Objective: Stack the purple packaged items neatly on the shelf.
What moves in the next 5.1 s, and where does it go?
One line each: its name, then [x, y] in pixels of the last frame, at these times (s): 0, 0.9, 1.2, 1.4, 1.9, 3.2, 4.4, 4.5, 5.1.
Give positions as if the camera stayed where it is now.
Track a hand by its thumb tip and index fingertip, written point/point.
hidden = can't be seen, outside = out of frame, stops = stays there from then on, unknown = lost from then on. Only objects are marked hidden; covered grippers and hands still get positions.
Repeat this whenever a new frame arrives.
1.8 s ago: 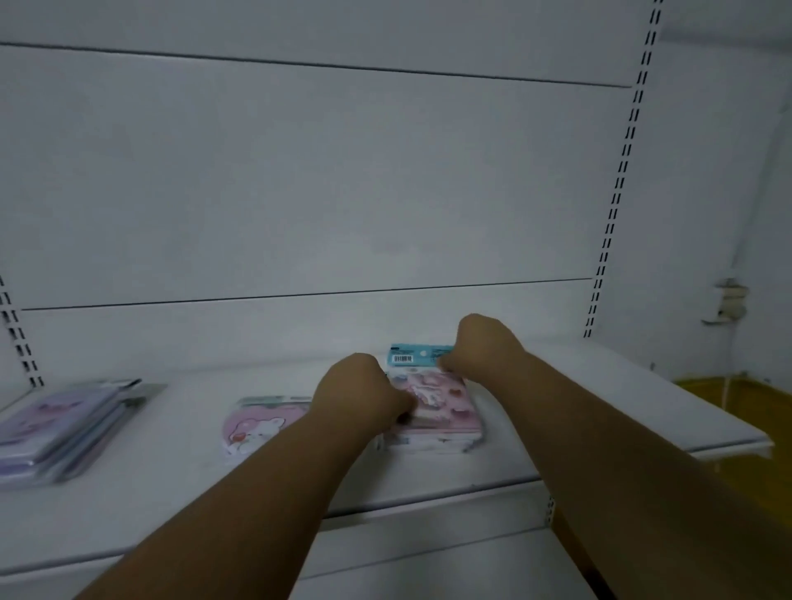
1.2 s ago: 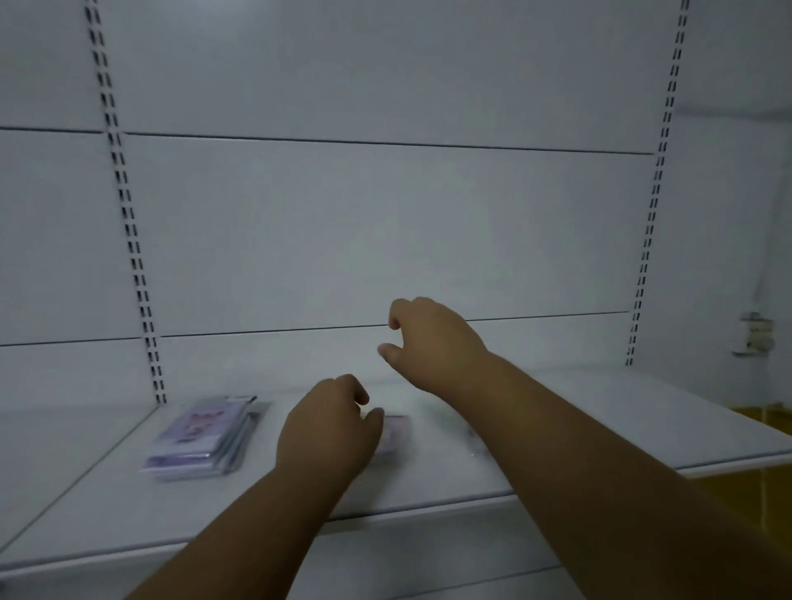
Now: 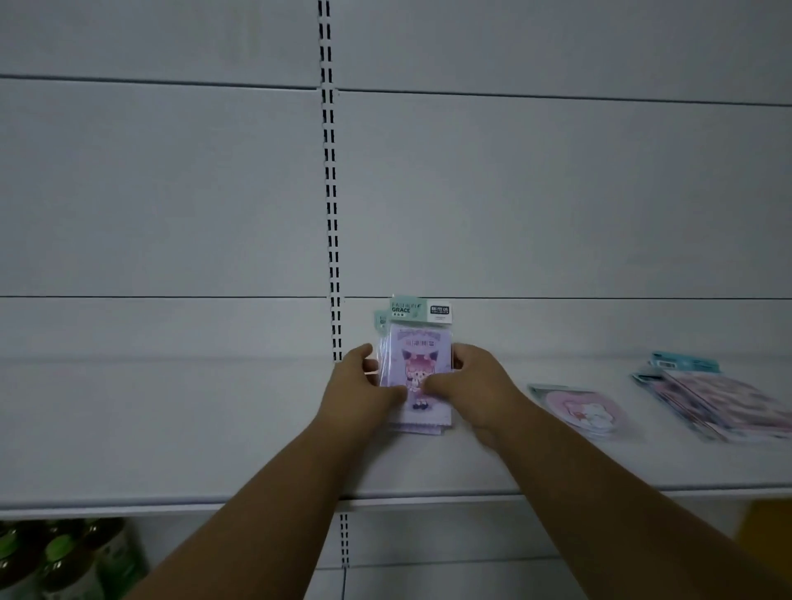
stack of purple notebook packs: [416, 367] [418, 377] [418, 374] [418, 373] [422, 373] [412, 403] stops
left hand: [407, 389]/[383, 350] [394, 420]/[407, 375] [399, 418]/[403, 379] [402, 418]/[401, 384] [400, 426]/[398, 390] [394, 428]/[369, 437] [394, 418]/[368, 430] [390, 414]/[368, 430] [386, 409]/[367, 428]
right hand: [418, 386]/[422, 360] [425, 418]/[420, 374] [429, 415]/[429, 375] [431, 413]/[432, 380] [433, 425]/[434, 386] [438, 437]/[459, 441] [444, 422]/[459, 433] [444, 419]/[457, 430] [445, 411]/[461, 426]

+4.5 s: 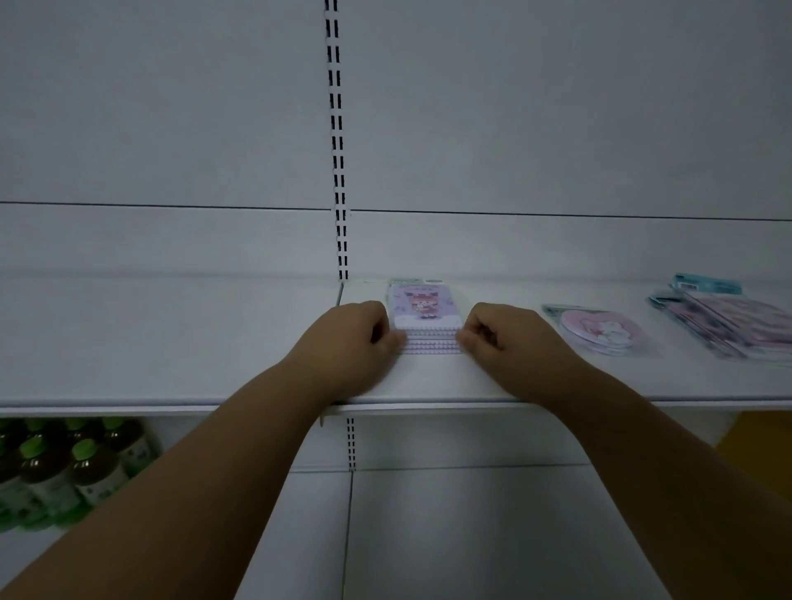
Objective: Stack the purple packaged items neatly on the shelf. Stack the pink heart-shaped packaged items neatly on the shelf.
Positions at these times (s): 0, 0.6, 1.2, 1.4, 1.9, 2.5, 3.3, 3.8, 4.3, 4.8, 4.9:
stack of pink heart-shaped packs: [598, 329] [598, 329] [598, 329] [598, 329] [598, 329] [598, 329] [597, 326] [596, 305] [576, 311] [577, 328] [579, 328]
left hand: [403, 326]/[380, 341] [398, 321]/[379, 339] [396, 331]/[379, 342] [391, 336]/[381, 345] [394, 288]/[384, 318] [395, 291]/[386, 314] [584, 313]/[551, 322] [579, 321]/[547, 284] [565, 321]/[543, 305] [546, 325]/[520, 328] [550, 334]/[522, 334]
right hand: [459, 332]/[471, 343] [460, 324]/[475, 339] [460, 336]/[470, 344] [464, 337]/[471, 346] [448, 280]/[461, 317] [444, 282]/[458, 311] [603, 309]/[621, 312] [596, 308]/[614, 262] [594, 308]/[597, 297] [602, 329]/[626, 344] [605, 344]/[628, 348]

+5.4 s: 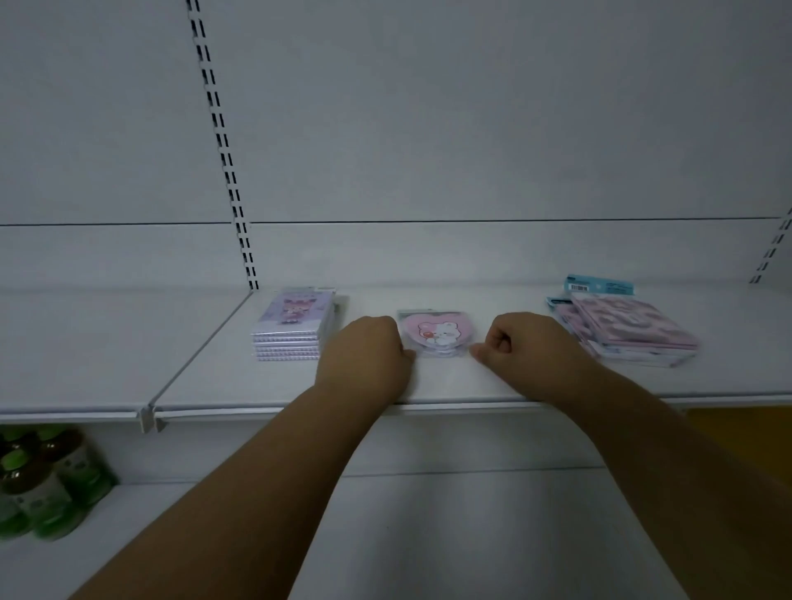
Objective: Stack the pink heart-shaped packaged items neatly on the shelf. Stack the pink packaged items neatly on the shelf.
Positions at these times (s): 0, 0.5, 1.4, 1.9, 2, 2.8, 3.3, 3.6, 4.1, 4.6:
pink notebook pack with blue header: [625, 314] [625, 314] [625, 314] [625, 314] [625, 314] [625, 314] [625, 314] [625, 314] [609, 313] [585, 280]
stack of pink packs with blue headers: [618, 335] [618, 335] [618, 335] [618, 335] [618, 335] [618, 335] [618, 335] [618, 335] [604, 338] [580, 293]
left hand: [409, 342]/[393, 344] [403, 342]/[389, 338] [398, 339]/[404, 337] [401, 340]/[405, 336] [397, 341]/[402, 337] [398, 338]/[393, 338] [420, 322]/[423, 320] [443, 306]/[441, 304] [591, 310]/[565, 319] [566, 302]/[538, 264]
right hand: [472, 342]/[495, 353] [470, 349]/[490, 353] [468, 344]/[474, 354] [474, 341]/[469, 332] [472, 341]/[465, 332] [470, 339]/[474, 350] [449, 317]/[451, 326] [476, 308]/[471, 313] [626, 307]/[637, 303] [601, 287]/[595, 272]

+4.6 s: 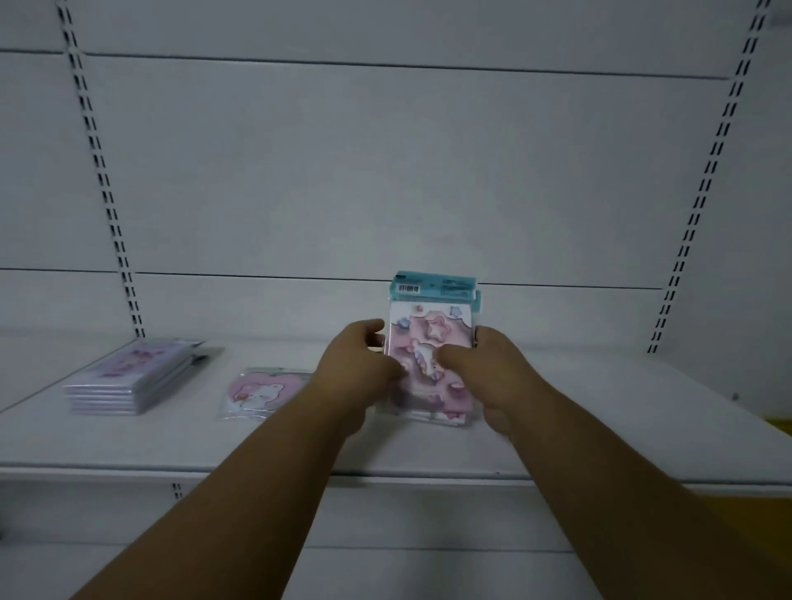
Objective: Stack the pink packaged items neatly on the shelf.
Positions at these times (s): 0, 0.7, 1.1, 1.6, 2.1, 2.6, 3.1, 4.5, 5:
pink notebook pack with blue header: [433, 344] [410, 353] [409, 353] [409, 365] [407, 372] [399, 372] [403, 373] [414, 369] [409, 370]
stack of pink packs with blue headers: [436, 356] [412, 349] [411, 347] [411, 385] [408, 392] [399, 393] [404, 395] stops
left hand: [400, 366]/[385, 325] [408, 383]/[394, 344] [383, 379]/[386, 358] [383, 372]/[376, 387] [377, 362]/[365, 389] [360, 401]/[355, 406] [373, 404]/[365, 408] [371, 358]/[370, 366] [382, 381]/[372, 380]
right hand: [435, 352]/[439, 336] [428, 373]/[428, 352] [425, 370]/[430, 357] [433, 364]/[442, 393] [445, 357]/[456, 400] [428, 419]/[449, 420] [446, 414]/[464, 420] [438, 363]/[453, 384] [442, 367]/[459, 400]

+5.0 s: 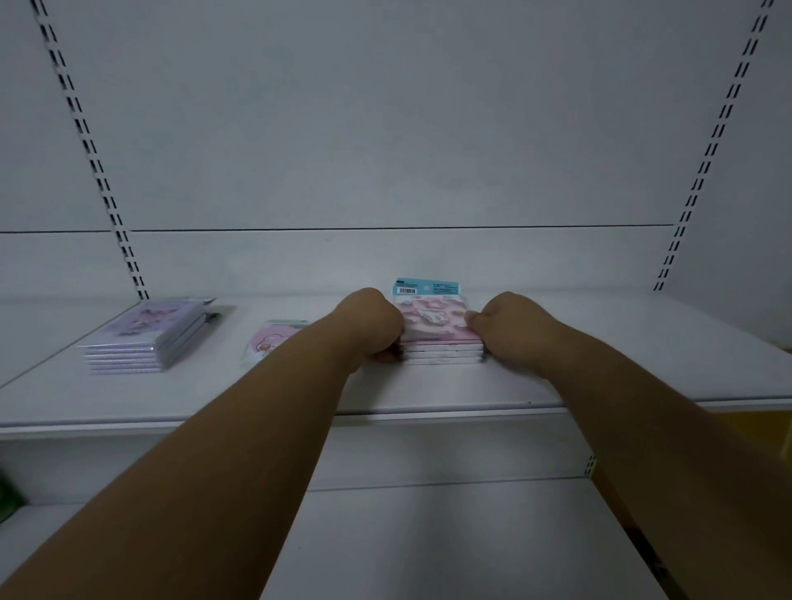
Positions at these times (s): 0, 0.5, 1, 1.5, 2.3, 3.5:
pink notebook pack with blue header: [436, 313] [434, 312] [437, 313] [440, 312] hidden [408, 312]
stack of pink heart-shaped packs: [273, 340] [273, 340] [273, 340] [273, 340] [273, 340] [213, 343]
stack of pink packs with blue headers: [438, 334] [438, 334] [440, 334] [441, 333] [422, 341] [422, 341]
left hand: [406, 326]/[394, 326] [395, 328]/[388, 342] [400, 331]/[390, 347] [400, 300]/[392, 307] [301, 292]/[312, 288] [248, 346]/[255, 341]
right hand: [464, 310]/[483, 340] [479, 333]/[490, 346] [482, 334]/[493, 347] [466, 291]/[473, 306] [375, 293]/[378, 285] [312, 359]/[315, 352]

